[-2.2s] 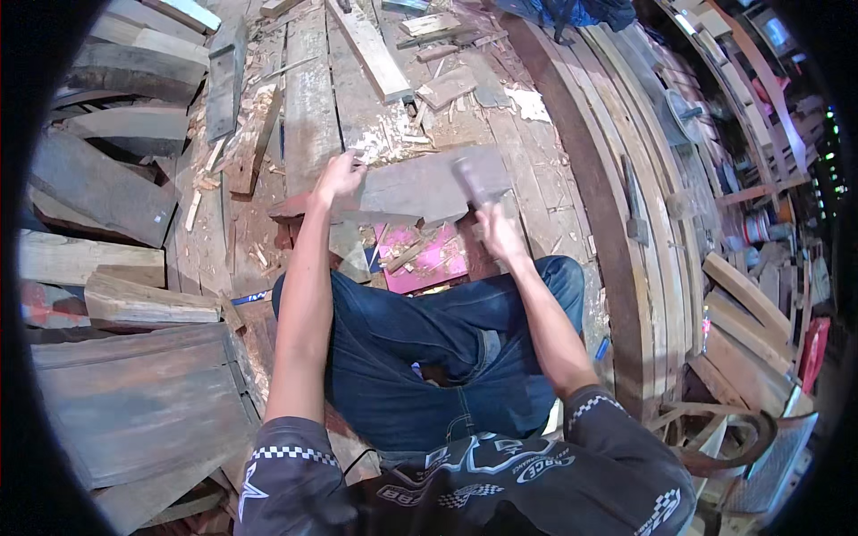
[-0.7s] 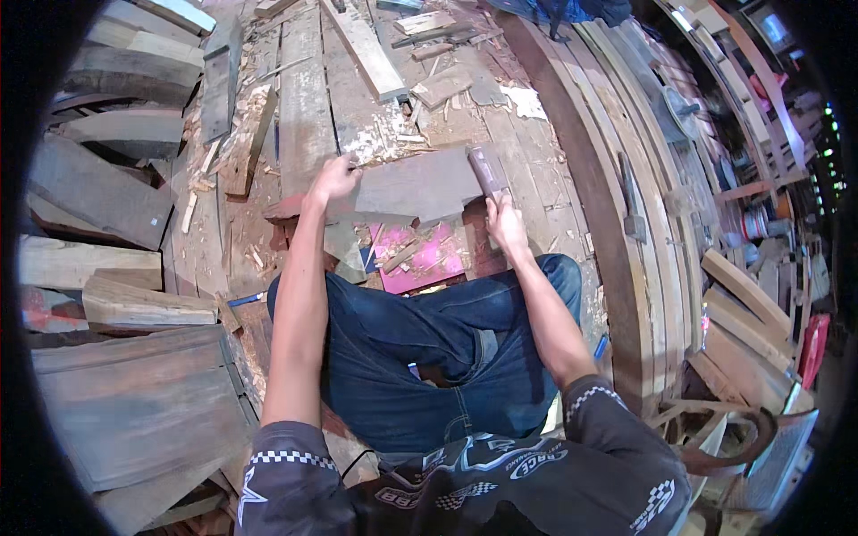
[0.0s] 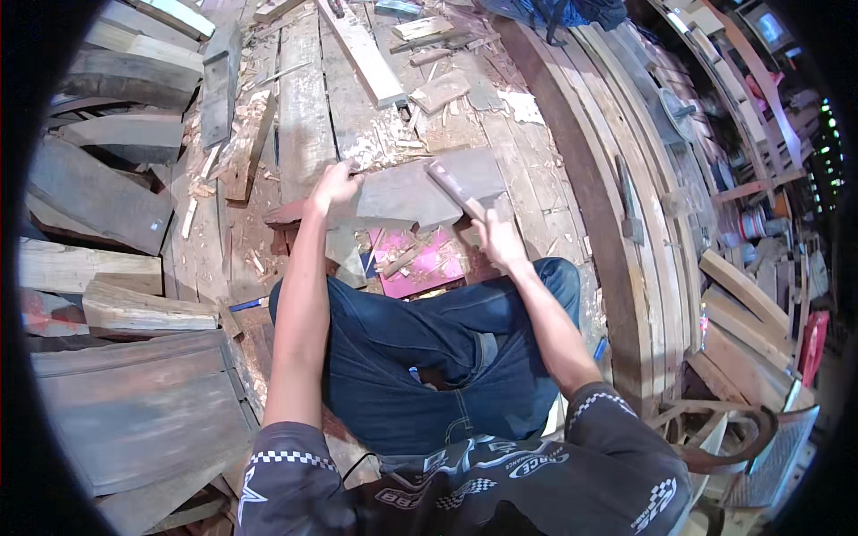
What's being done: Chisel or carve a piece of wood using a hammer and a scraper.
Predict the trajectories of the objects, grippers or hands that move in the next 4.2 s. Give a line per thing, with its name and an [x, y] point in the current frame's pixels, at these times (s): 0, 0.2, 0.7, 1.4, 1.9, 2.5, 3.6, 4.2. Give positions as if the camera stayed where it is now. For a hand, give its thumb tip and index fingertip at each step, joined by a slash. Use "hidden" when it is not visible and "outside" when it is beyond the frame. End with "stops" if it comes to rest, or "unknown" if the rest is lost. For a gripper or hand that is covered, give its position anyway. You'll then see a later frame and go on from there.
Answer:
wooden mallet: [456, 190] [473, 181] [507, 174] [501, 175] [477, 177] [461, 189] [489, 177] [504, 177]
right hand: [491, 213]/[503, 216] [484, 215]/[495, 216] [508, 201]/[516, 210] [496, 202]/[506, 208] [487, 208]/[497, 209] [478, 221]/[492, 219] [486, 204]/[497, 205] [499, 207]/[509, 213]

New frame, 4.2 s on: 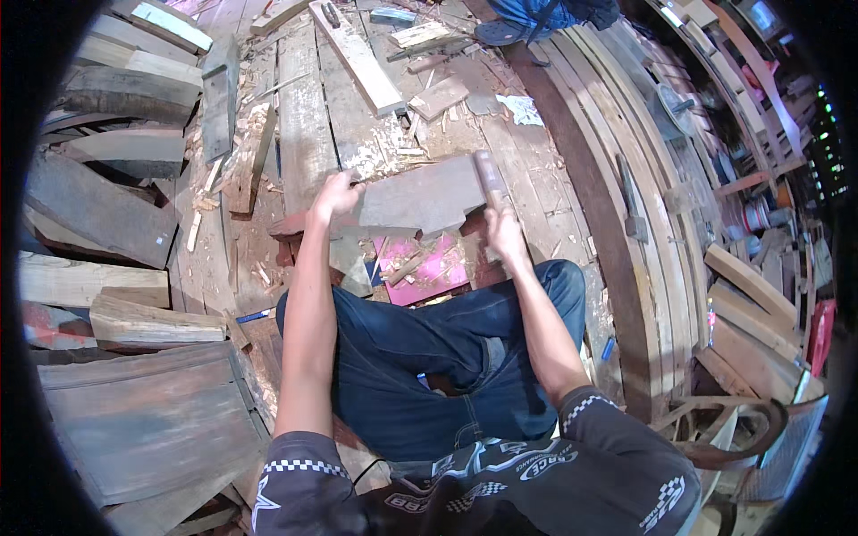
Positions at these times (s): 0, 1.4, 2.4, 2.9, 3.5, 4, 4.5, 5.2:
wooden mallet: [491, 182] [445, 208] [484, 183] [442, 210] [438, 206] [475, 185] [472, 180] [493, 171]
small chisel: [355, 182] [342, 193] [344, 191] [342, 194] [337, 196] [342, 188] stops
left hand: [362, 188]/[358, 182] [351, 194]/[347, 183] [355, 191]/[348, 182] [353, 195]/[347, 189] [349, 195]/[342, 188] [355, 189]/[347, 185] stops
right hand: [488, 213]/[499, 218] [473, 235]/[486, 236] [491, 212]/[500, 222] [471, 237]/[482, 230] [462, 234]/[476, 230] [477, 214]/[488, 218] [479, 207]/[493, 210] [492, 196]/[501, 207]

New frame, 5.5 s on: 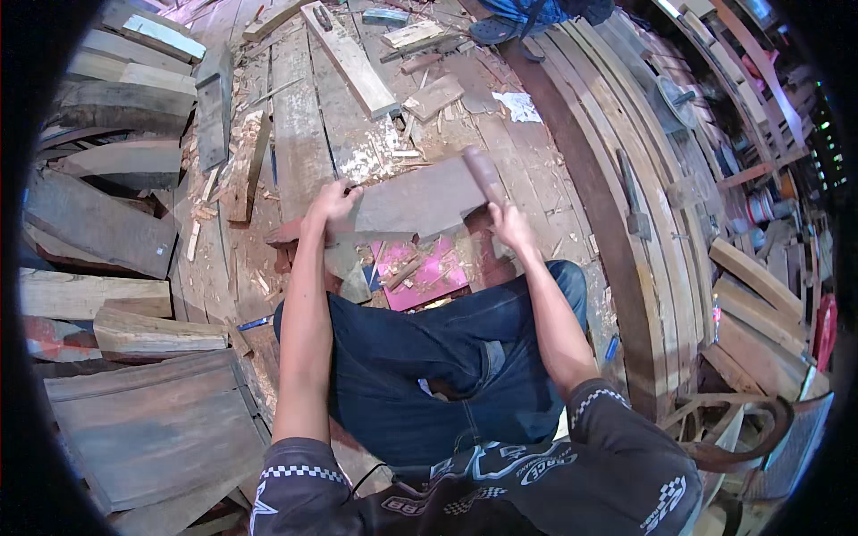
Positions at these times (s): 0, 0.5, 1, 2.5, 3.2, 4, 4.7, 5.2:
wooden mallet: [485, 178] [463, 196] [474, 194] [489, 175] [493, 184] [494, 181] [486, 175] [479, 174]
left hand: [360, 190]/[353, 186] [358, 192]/[349, 187] [361, 191]/[352, 188] [383, 204]/[372, 182] [383, 215]/[371, 184] stops
right hand: [489, 204]/[502, 210] [476, 228]/[491, 230] [488, 224]/[483, 238] [498, 203]/[508, 211] [505, 215]/[517, 221] [501, 210]/[513, 216] [490, 201]/[503, 207] [484, 205]/[496, 212]

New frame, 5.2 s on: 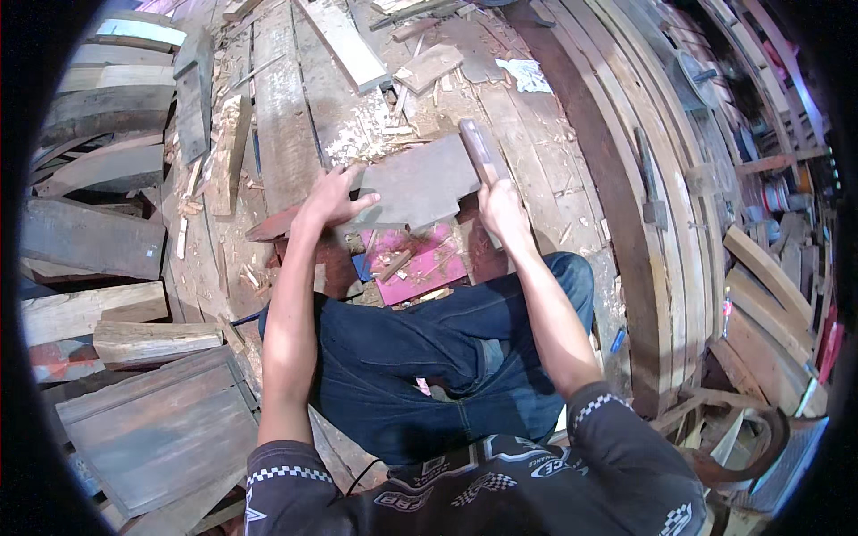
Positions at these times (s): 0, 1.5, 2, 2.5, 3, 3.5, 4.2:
wooden mallet: [479, 153] [472, 153] [492, 154] [450, 188] [499, 159] [449, 182] [487, 161]
left hand: [374, 199]/[362, 167] [348, 180]/[333, 171] [353, 190]/[338, 176] [336, 185]/[325, 173] [342, 183]/[330, 171] [338, 187]/[324, 176] [340, 186]/[326, 178]
right hand: [484, 188]/[499, 195] [478, 186]/[496, 192] [490, 189]/[508, 195] [465, 228]/[482, 226] [506, 190]/[521, 195] [470, 216]/[486, 215] [494, 194]/[510, 198]

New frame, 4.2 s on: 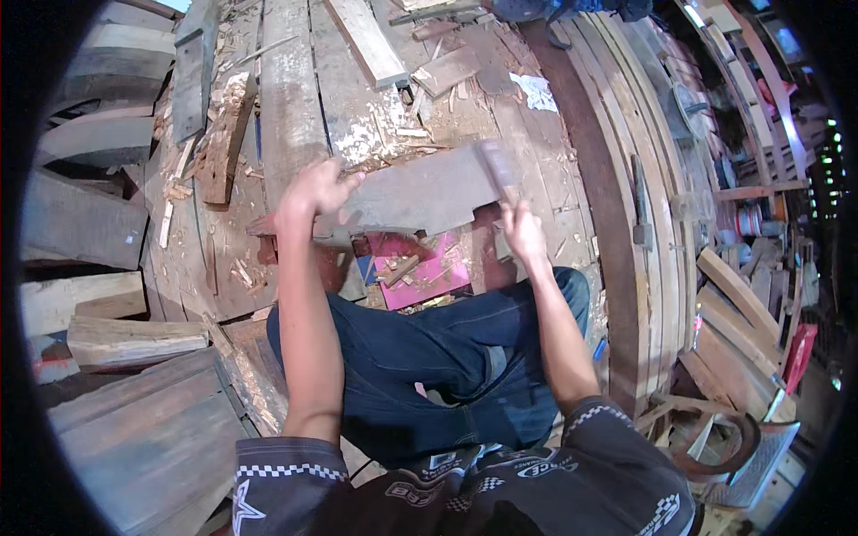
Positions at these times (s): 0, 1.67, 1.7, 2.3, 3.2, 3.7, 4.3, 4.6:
wooden mallet: [499, 174] [500, 199] [502, 196] [510, 180] [504, 176] [460, 193] [459, 191] [452, 192]
right hand: [504, 207]/[516, 212] [492, 241]/[501, 250] [500, 233]/[508, 242] [507, 212]/[512, 228] [504, 207]/[508, 222] [483, 222]/[497, 225] [482, 219]/[495, 224] [473, 221]/[484, 224]

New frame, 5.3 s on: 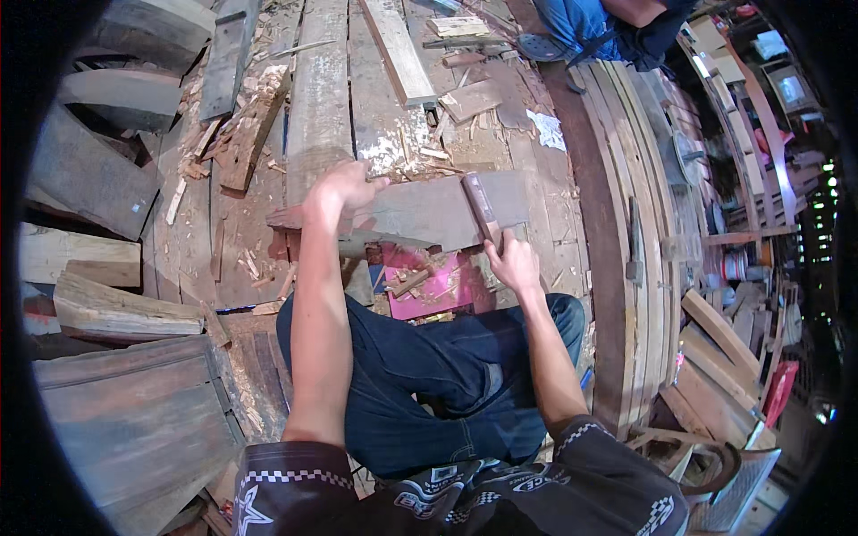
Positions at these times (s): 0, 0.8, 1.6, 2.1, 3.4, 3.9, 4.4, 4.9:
wooden mallet: [481, 208] [493, 210] [443, 202] [479, 196] [463, 184] [493, 201] [493, 200] [508, 202]
right hand: [489, 242]/[506, 244] [486, 199]/[504, 201] [437, 195]/[449, 201] [475, 185]/[484, 199] [456, 181]/[466, 182] [487, 195]/[497, 189] [484, 195]/[498, 197] [500, 187]/[513, 199]

